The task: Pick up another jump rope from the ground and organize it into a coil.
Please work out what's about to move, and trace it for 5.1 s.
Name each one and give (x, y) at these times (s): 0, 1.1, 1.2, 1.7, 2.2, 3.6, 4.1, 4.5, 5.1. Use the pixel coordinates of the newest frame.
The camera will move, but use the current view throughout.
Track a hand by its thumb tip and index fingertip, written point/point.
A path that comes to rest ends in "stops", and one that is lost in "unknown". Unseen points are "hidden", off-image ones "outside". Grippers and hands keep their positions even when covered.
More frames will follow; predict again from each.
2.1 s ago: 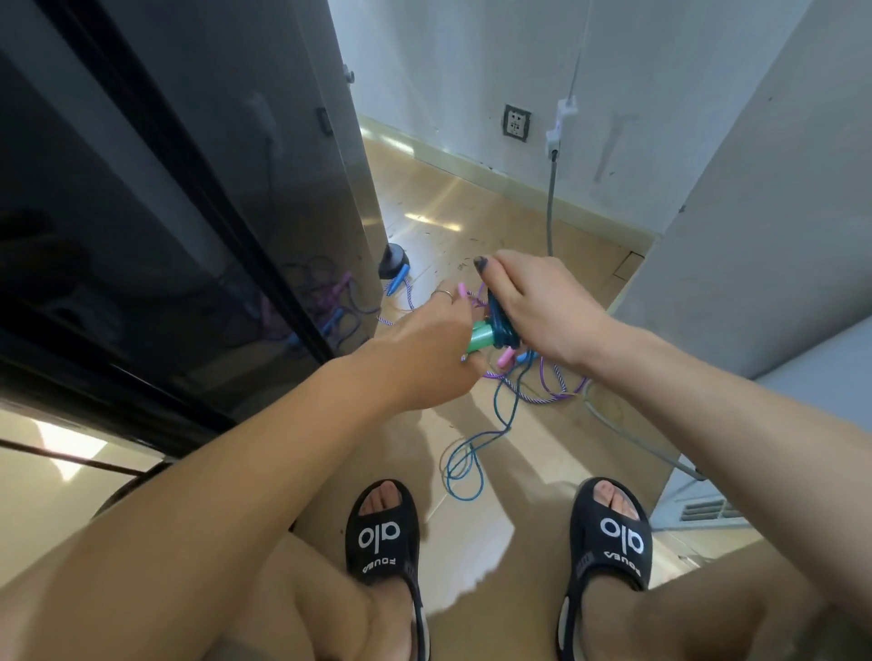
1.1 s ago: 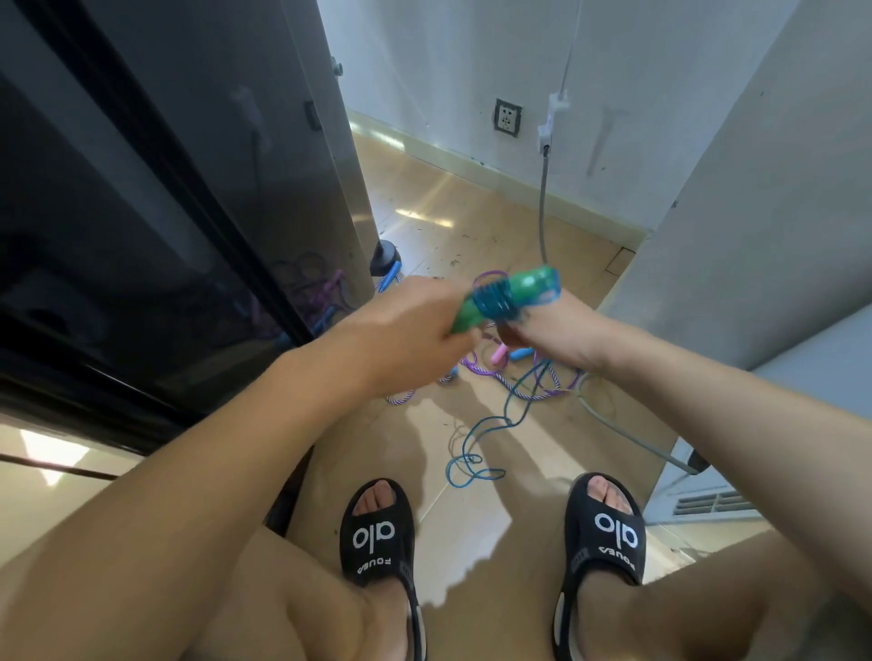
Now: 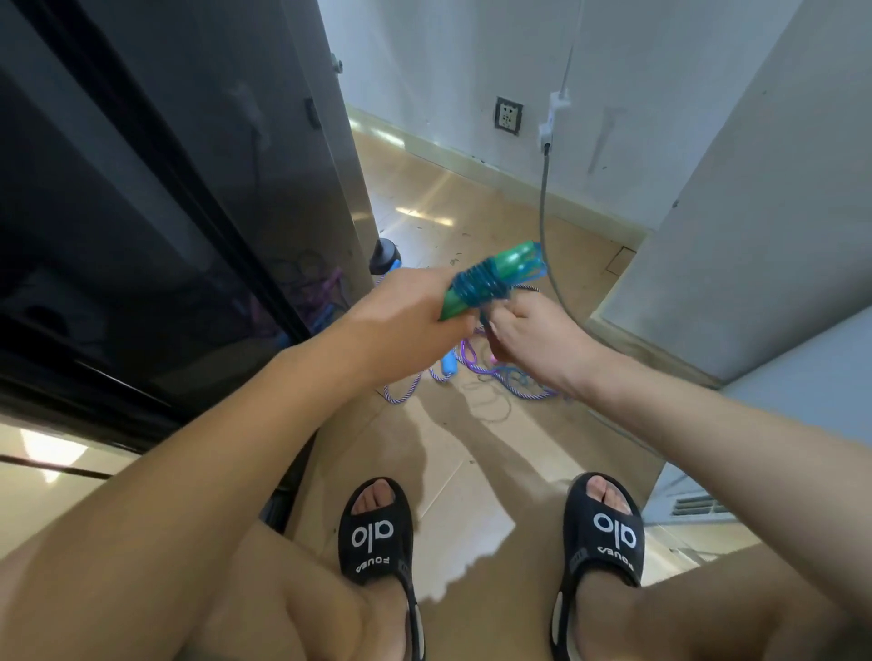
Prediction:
teal jump rope with green handles: (486, 281) (521, 358) (524, 361) (456, 265) (449, 337) (494, 330) (430, 278) (485, 344) (496, 359)
left hand: (468, 308)/(454, 323) (493, 366)/(470, 363) (506, 369)/(479, 367) (449, 315)/(457, 301) (424, 354)/(426, 353) (479, 376)/(471, 364) (423, 327)/(424, 321) (460, 374)/(456, 369) (528, 404)/(503, 360)
right hand: (486, 310)/(505, 339) (462, 269)/(531, 281) (466, 285)/(534, 301) (482, 297)/(499, 347) (450, 249)/(513, 284) (483, 271)/(541, 298) (449, 299)/(499, 321) (454, 272)/(514, 291) (473, 282)/(506, 320)

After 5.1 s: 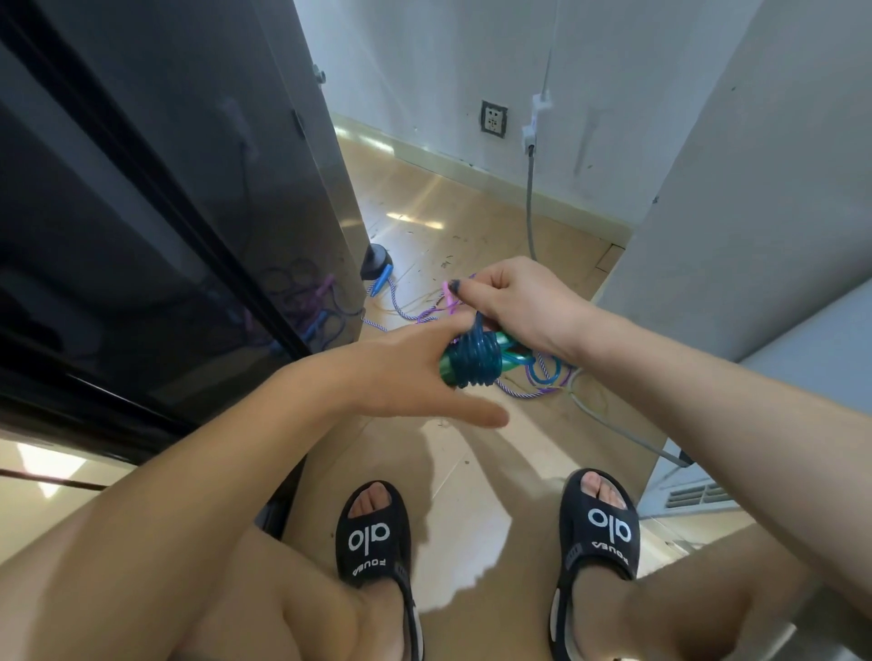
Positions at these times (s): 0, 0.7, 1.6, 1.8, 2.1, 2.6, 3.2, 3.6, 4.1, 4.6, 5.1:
teal jump rope with green handles: (477, 357) (436, 282) (462, 333) (456, 327) (452, 336) (447, 327) (444, 305) (444, 310) (450, 302) (441, 302) (446, 295)
left hand: (507, 400)/(484, 358) (429, 240)/(445, 285) (478, 328)/(463, 338) (481, 320)/(456, 340) (480, 307)/(472, 330) (461, 298)/(449, 321) (455, 283)/(444, 300) (454, 279)/(442, 301) (462, 287)/(442, 302) (457, 283)/(432, 303) (459, 276)/(431, 299)
right hand: (452, 283)/(487, 319) (463, 278)/(497, 328) (440, 291)/(477, 330) (436, 286)/(484, 315) (457, 274)/(500, 308) (469, 281)/(483, 296) (501, 272)/(490, 264) (496, 281)/(486, 273) (496, 288)/(484, 289) (482, 298)/(468, 297) (487, 282)/(468, 290)

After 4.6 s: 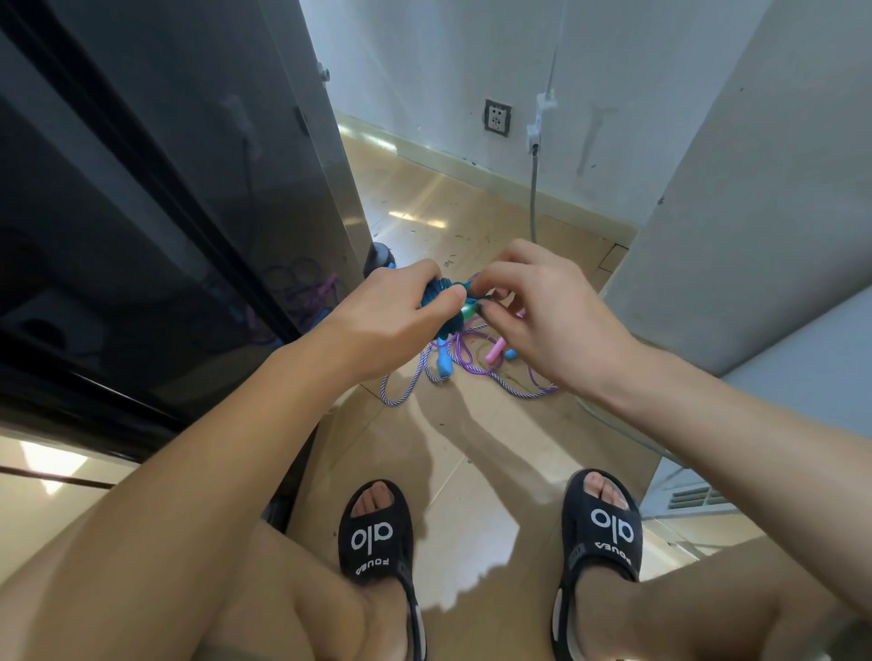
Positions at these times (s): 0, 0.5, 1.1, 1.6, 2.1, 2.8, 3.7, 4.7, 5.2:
teal jump rope with green handles: (447, 303) (452, 296) (452, 296) (450, 298) (447, 282) (444, 283) (453, 278) (480, 253) outside
left hand: (463, 284)/(437, 304) (465, 276)/(437, 299) (462, 280)/(437, 296) (460, 278)/(434, 299) (455, 258)/(435, 278) (452, 250)/(433, 280) (457, 249)/(470, 250) (478, 220)/(490, 239) outside
right hand: (489, 299)/(474, 298) (493, 283)/(474, 291) (484, 284)/(479, 276) (481, 289)/(483, 275) (473, 283)/(486, 269) (483, 273)/(485, 260) (499, 218)/(508, 207) (488, 206)/(495, 190) outside

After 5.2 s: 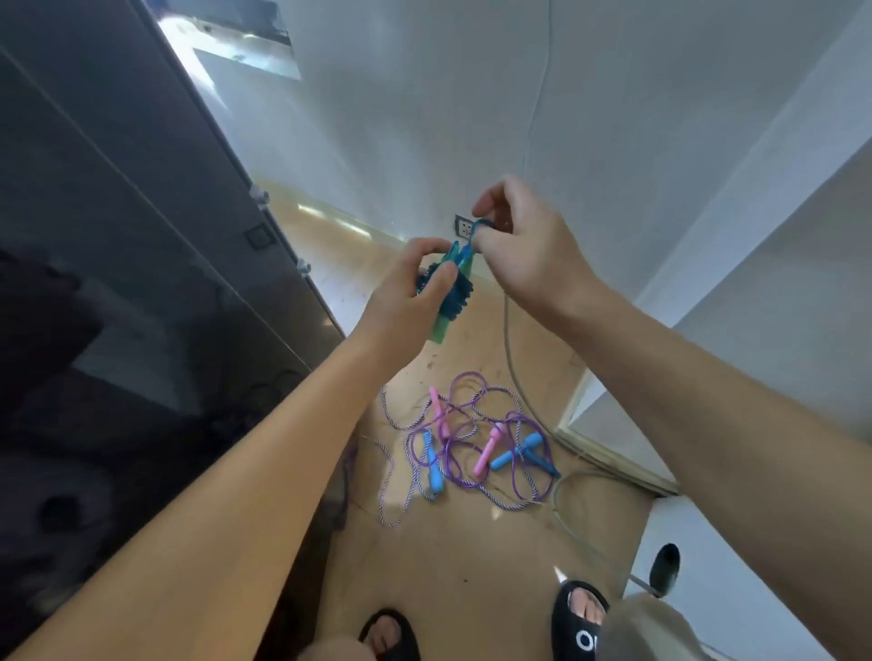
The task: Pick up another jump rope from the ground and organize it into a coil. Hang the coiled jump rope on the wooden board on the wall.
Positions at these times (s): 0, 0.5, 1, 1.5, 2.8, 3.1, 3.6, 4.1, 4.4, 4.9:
teal jump rope with green handles: (451, 289) outside hidden outside outside outside outside outside outside hidden
left hand: (449, 261)/(454, 247) outside unknown

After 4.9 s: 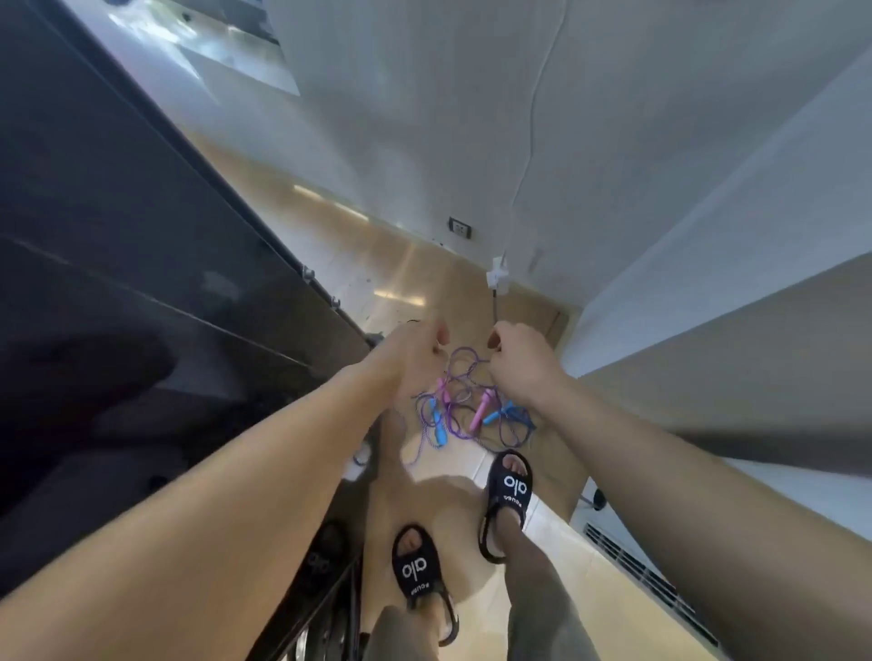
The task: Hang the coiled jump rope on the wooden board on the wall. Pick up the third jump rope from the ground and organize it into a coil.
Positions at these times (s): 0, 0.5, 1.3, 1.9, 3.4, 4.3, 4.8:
yellow jump rope with blue handles: (471, 398) (471, 398) (471, 398) (467, 442) (452, 443) (457, 468) (455, 471)
left hand: (432, 349)/(443, 343) (446, 473)/(450, 466) (454, 458)/(458, 453) (474, 484)/(468, 445) (474, 509)/(457, 526) (474, 521)/(466, 531) (473, 524)/(466, 546)
right hand: (501, 353)/(493, 350) (496, 458)/(492, 461) (472, 454)/(476, 457) (465, 458)/(463, 464) (504, 471)/(505, 458) (464, 506)/(463, 511) (473, 505)/(473, 514)

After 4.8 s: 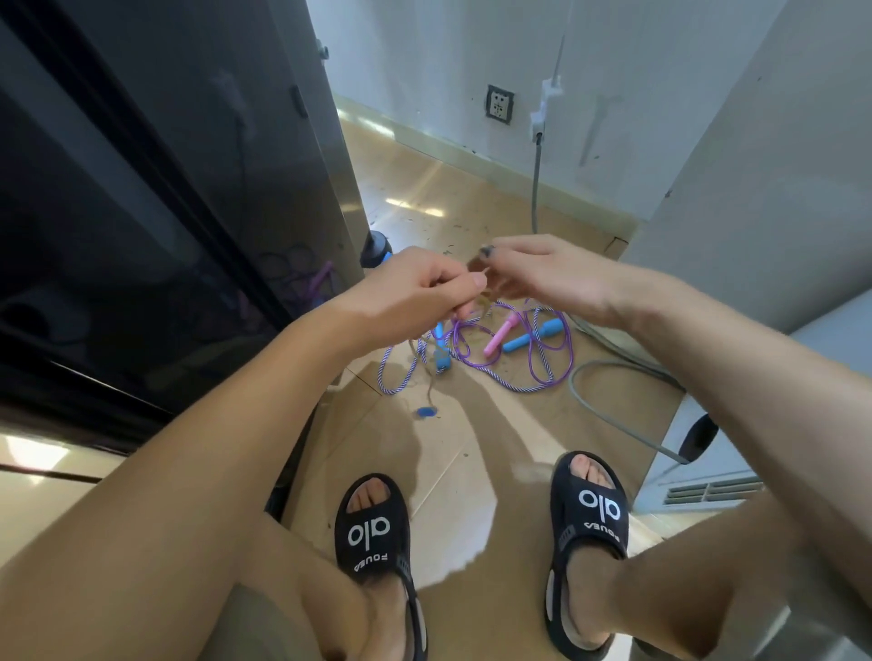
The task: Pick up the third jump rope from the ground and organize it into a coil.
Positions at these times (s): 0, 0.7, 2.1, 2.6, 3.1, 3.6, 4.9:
yellow jump rope with blue handles: (456, 313) (439, 337) (437, 342) (473, 319) (469, 323) (448, 372) (457, 372)
left hand: (482, 277)/(463, 319) (482, 283)/(464, 320) (475, 293)/(435, 327) (472, 298)/(443, 329) (466, 291)/(447, 325) (452, 291)/(438, 326) (452, 285)/(439, 324)
right hand: (485, 257)/(484, 295) (459, 258)/(469, 296) (469, 278)/(495, 303) (472, 304)/(497, 323) (467, 283)/(467, 320) (553, 275)/(559, 283) (459, 280)/(489, 313)

